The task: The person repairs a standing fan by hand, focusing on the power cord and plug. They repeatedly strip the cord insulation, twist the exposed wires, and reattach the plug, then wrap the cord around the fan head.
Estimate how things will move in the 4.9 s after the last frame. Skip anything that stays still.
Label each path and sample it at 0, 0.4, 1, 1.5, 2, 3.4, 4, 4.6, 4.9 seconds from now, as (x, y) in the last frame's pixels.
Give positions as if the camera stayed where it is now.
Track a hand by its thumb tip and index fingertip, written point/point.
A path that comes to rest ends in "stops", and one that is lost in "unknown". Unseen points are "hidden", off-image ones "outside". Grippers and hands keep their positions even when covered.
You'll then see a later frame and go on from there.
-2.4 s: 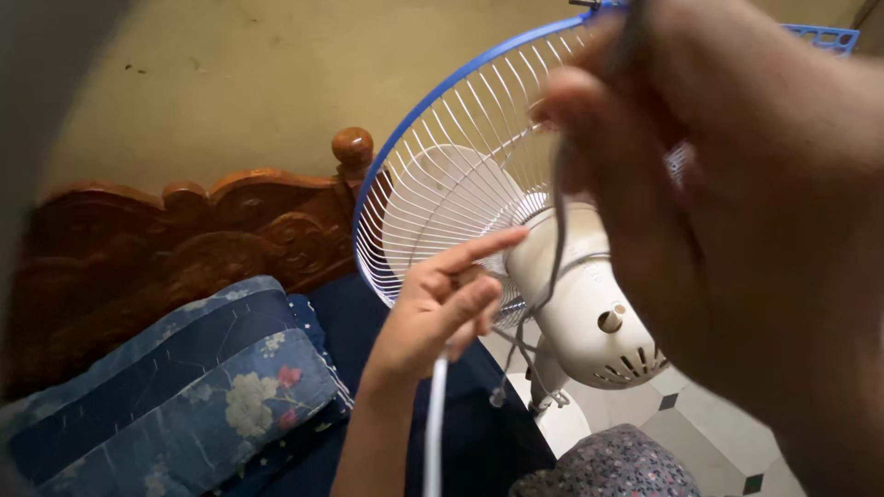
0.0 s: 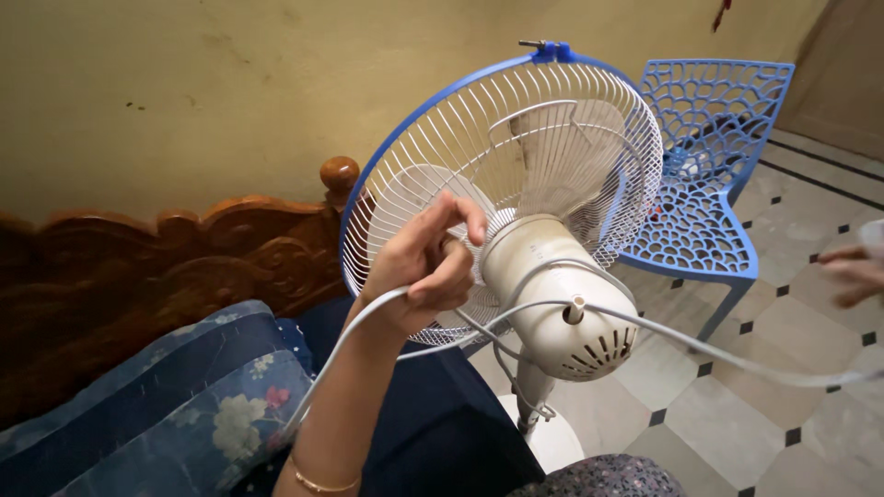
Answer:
grey-white power cord with plug: (532, 305) (528, 284) (555, 187) (592, 154) (577, 273) (607, 216) (626, 254) (622, 238) (647, 250)
white standing fan with blue rim: (514, 232) (514, 232) (514, 232) (514, 232) (514, 232) (514, 232) (514, 211) (516, 225) (516, 220)
left hand: (436, 198)/(474, 236) (429, 177)/(470, 212) (466, 138)/(525, 197) (539, 167)/(556, 162) (604, 232)/(598, 232) (539, 232)/(525, 229) (577, 237)/(570, 230) (583, 242)/(581, 234) (587, 246)/(588, 237)
right hand: (813, 201)/(845, 156) (623, 328)/(628, 271) (713, 173)/(702, 189) (828, 270)/(831, 272) (692, 484)/(690, 461) (704, 233)/(696, 226) (686, 342)/(726, 308) (627, 341)/(648, 333) (718, 265)/(722, 255)

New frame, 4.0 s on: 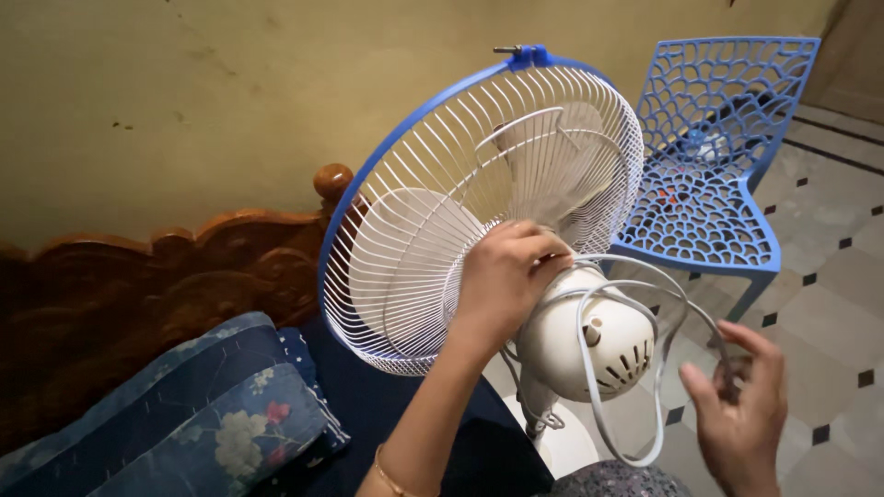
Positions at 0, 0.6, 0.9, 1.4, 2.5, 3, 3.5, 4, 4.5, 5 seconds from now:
grey-white power cord with plug: (622, 283) (615, 269) (644, 279) (630, 336) (609, 273) (593, 282) (590, 276) (609, 307) (604, 310) (611, 307)
white standing fan with blue rim: (506, 237) (511, 255) (511, 251) (505, 250) (505, 253) (503, 255) (506, 252) (510, 249) (510, 252) (513, 244)
left hand: (569, 268)/(562, 259) (576, 272)/(575, 263) (580, 277)/(581, 266) (587, 272)/(581, 262) (583, 287)/(580, 263) (577, 284)/(592, 268) (578, 280)/(596, 268) (561, 272)/(561, 263) (547, 301)/(547, 293) (549, 292)/(552, 280)
right hand: (687, 375)/(728, 339) (621, 379)/(643, 372) (720, 294)/(724, 284) (752, 406)/(760, 419) (646, 307)/(646, 304) (617, 330)/(626, 298) (603, 370)/(594, 362) (567, 413)/(567, 412) (621, 420)/(605, 398) (662, 450)/(629, 439)

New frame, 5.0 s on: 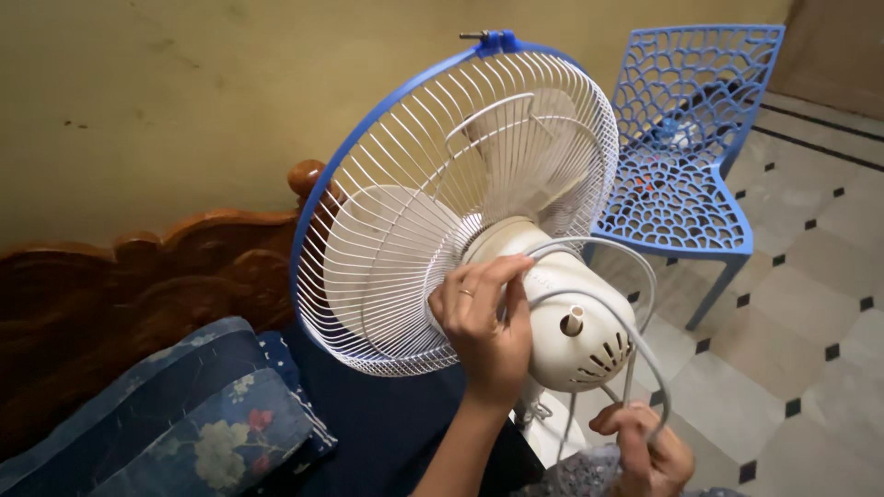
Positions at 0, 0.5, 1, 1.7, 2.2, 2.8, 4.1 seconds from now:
grey-white power cord with plug: (587, 290) (543, 251) (550, 263) (565, 277) (540, 258) (525, 238) (508, 246)
left hand: (523, 279)/(525, 266) (524, 290)/(539, 264) (517, 316)/(532, 280) (557, 392)/(533, 299) (544, 371)/(533, 293) (503, 280)/(508, 251) (491, 440)/(504, 435)
right hand: (644, 428)/(613, 419) (599, 323)/(585, 319) (581, 375)/(563, 372) (604, 386)/(587, 397) (581, 336)/(573, 321) (581, 358)/(580, 349) outside/(492, 467)

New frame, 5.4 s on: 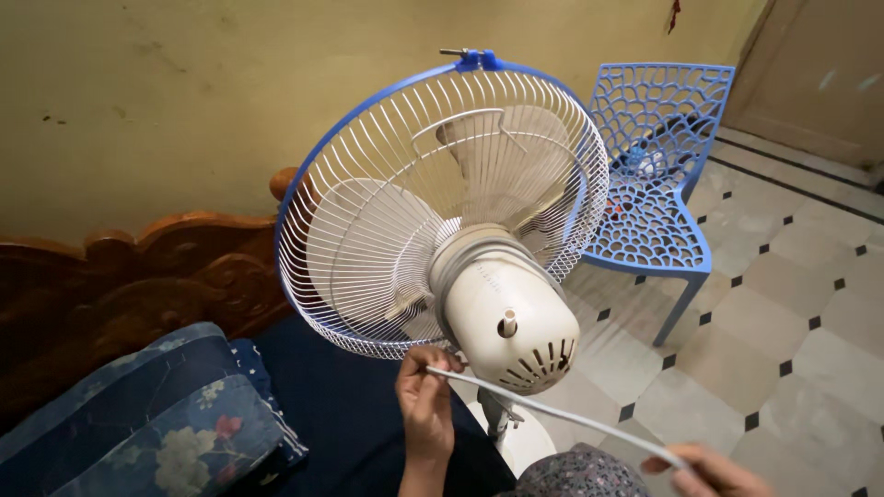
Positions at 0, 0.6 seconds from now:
grey-white power cord with plug: (477, 251) (476, 225)
left hand: (442, 364)/(437, 363) (432, 268)/(424, 260)
right hand: (676, 465)/(666, 459) (560, 202)/(562, 198)

